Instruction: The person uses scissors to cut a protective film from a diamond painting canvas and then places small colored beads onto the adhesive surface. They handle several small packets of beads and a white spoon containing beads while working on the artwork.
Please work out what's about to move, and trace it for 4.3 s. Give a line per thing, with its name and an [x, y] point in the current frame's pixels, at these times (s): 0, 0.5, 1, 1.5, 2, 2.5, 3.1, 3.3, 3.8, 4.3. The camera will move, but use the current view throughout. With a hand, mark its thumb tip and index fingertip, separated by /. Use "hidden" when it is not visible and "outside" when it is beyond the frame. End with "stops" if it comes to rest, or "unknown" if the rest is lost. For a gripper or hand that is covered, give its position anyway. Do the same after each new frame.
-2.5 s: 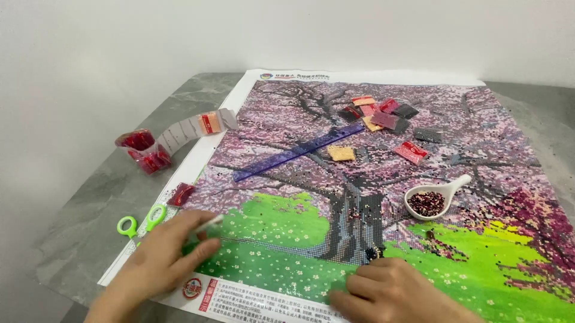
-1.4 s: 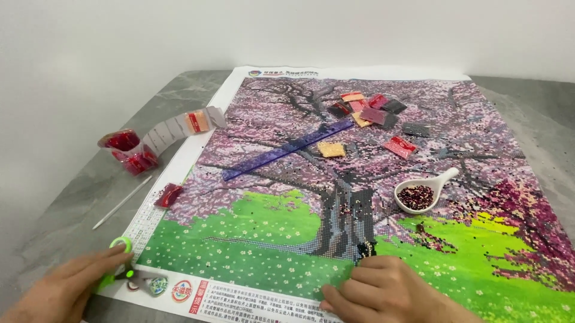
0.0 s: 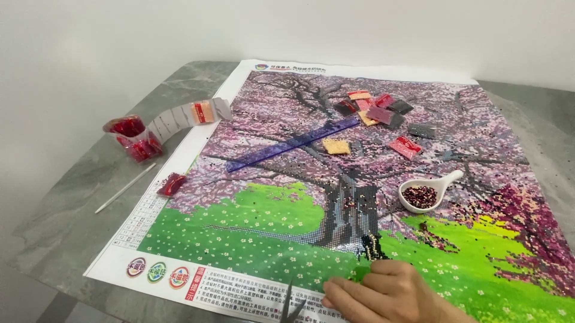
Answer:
green-handled scissors: hidden hidden hidden [296, 277] [294, 268] [264, 242] [224, 189] [234, 237] [259, 308] [252, 236]
small piece of clear film: hidden hidden [332, 274] [331, 266] [337, 247] [336, 229] [332, 231] [332, 239] [325, 244] [335, 228]
right hand: [322, 302]/[329, 287] [321, 307]/[325, 289] [319, 303]/[324, 287] [323, 278]/[334, 273] [329, 234]/[340, 236] [334, 214]/[338, 218] [335, 214]/[329, 214] [334, 221]/[330, 221] [320, 232]/[323, 232] [339, 204]/[334, 204]

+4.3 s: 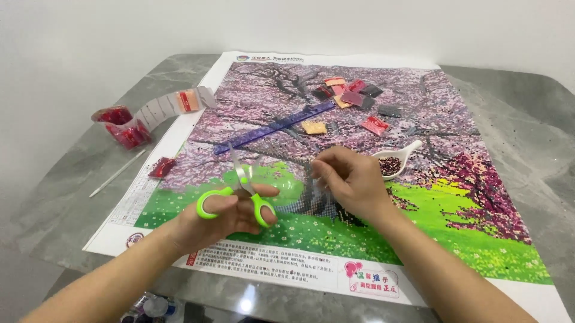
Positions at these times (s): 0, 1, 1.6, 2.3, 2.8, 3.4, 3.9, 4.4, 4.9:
green-handled scissors: [243, 182] [174, 203] [266, 255] [291, 209] [291, 206] [253, 234] [252, 175] [299, 188] [306, 184]
small piece of clear film: [314, 187] [313, 183] [305, 199] [312, 206] [312, 193] [327, 171] [327, 169] [323, 164] [325, 157]
left hand: [235, 200]/[275, 193] [165, 235]/[210, 199] [258, 265]/[292, 280] [298, 215]/[302, 243] [297, 198]/[301, 227] [232, 251]/[264, 265] [230, 189]/[258, 155] [286, 193]/[297, 166] [286, 182]/[293, 174]
right hand: [316, 165]/[313, 167] [307, 171]/[307, 174] [311, 198]/[296, 190] [306, 203]/[303, 202] [306, 180]/[303, 180] [319, 148]/[316, 148] [322, 157]/[315, 145] [314, 151]/[306, 140] [314, 141]/[303, 130]

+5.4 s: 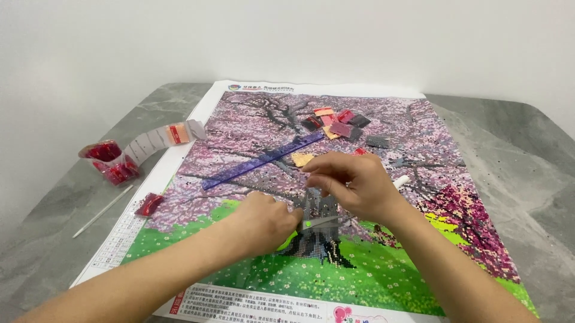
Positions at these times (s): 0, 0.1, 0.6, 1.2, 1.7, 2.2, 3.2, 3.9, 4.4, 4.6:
green-handled scissors: [306, 224] [313, 224] [237, 192] [265, 252] [252, 221] [223, 240] [242, 258] [205, 276] [236, 222] [257, 228]
large piece of clear film: hidden hidden hidden hidden hidden [252, 239] [232, 247] [262, 221] [267, 216] [268, 213]
left hand: [285, 221]/[290, 215] [288, 221]/[292, 218] [236, 219]/[236, 206] [265, 276]/[264, 246] [249, 240]/[252, 221] [228, 271]/[247, 261] [245, 272]/[255, 301] [195, 311]/[211, 297] [216, 230]/[239, 192] [245, 233]/[261, 198]
right hand: [313, 177]/[303, 168] [322, 170]/[312, 159] [448, 178]/[440, 157] [310, 243]/[293, 221] [288, 237]/[268, 225] [263, 240]/[267, 237] [246, 254]/[250, 250] [275, 207]/[273, 209] [278, 204]/[276, 207] [278, 202]/[276, 203]

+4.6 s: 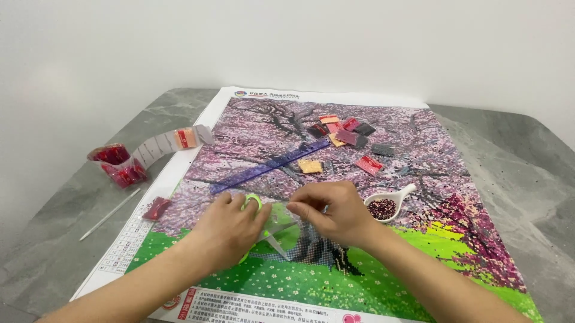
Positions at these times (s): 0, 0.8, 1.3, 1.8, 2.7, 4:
green-handled scissors: [265, 233] [316, 231] [262, 195] [244, 245] [248, 239] [263, 269]
large piece of clear film: [280, 219] [308, 205] [481, 155] hidden hidden hidden
left hand: [254, 238]/[270, 204] [295, 224]/[294, 222] [263, 227]/[264, 211] [231, 259]/[239, 232] [239, 257]/[242, 233] [240, 273]/[253, 264]
right hand: [290, 208]/[288, 209] [313, 184]/[309, 186] [500, 148]/[507, 142] [466, 224]/[473, 195] [323, 227]/[311, 198] [331, 280]/[325, 231]

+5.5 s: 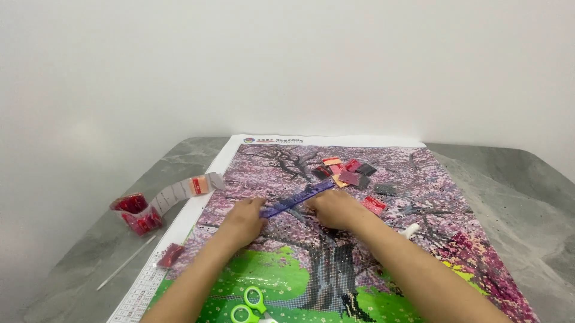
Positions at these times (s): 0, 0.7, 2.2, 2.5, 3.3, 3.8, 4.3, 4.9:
purple transparent ruler: [283, 205] [300, 242] [322, 242] [353, 257] [337, 235] [339, 201] [330, 179] [347, 189]
white spoon holding beads: [403, 237] [403, 237] [425, 242] [454, 230] [441, 223] [448, 212] hidden hidden
yellow bead packet: [402, 191] [402, 191] [402, 191] [402, 191] [402, 191] [402, 191] [402, 191] [414, 190]
coral-red bead packet: [375, 205] [375, 205] [375, 205] [375, 205] [375, 205] [375, 205] [412, 192] hidden
left hand: [265, 222]/[262, 204] [271, 248]/[271, 242] [297, 255]/[291, 253] [333, 266]/[324, 264] [326, 247]/[319, 246] [317, 211]/[314, 215] [314, 190]/[329, 182] [337, 187]/[344, 188]
right hand: [321, 213]/[317, 212] [377, 205]/[367, 197] [439, 242]/[438, 246] [471, 238]/[465, 228] [452, 234]/[462, 236] [447, 234]/[466, 234] [411, 219]/[408, 215] [416, 203]/[422, 197]

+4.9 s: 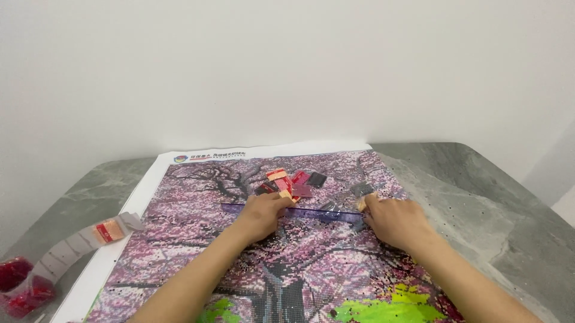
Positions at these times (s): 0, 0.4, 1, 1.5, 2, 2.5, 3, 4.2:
purple transparent ruler: [293, 214] [279, 210] [254, 210] [293, 213] [261, 228] [279, 218] [277, 230] [297, 245]
yellow bead packet: [364, 203] [365, 202] [367, 202] [368, 201] [330, 181] stops
coral-red bead packet: hidden hidden hidden [381, 210] [330, 192] stops
dark grey bead packet: [361, 189] [352, 190] [338, 190] [342, 189] [317, 178] stops
left hand: [283, 209]/[291, 208] [264, 207]/[273, 206] [242, 210]/[254, 210] [279, 207]/[294, 211] [249, 223]/[264, 223] [261, 217]/[282, 213] [263, 219]/[276, 224] [290, 236]/[304, 242]
right hand: [367, 219]/[372, 210] [339, 216]/[319, 204] [339, 195]/[336, 189] [385, 231]/[372, 182] [333, 201]/[335, 177] [338, 196]/[339, 173] [359, 198]/[358, 179] [378, 213]/[380, 199]

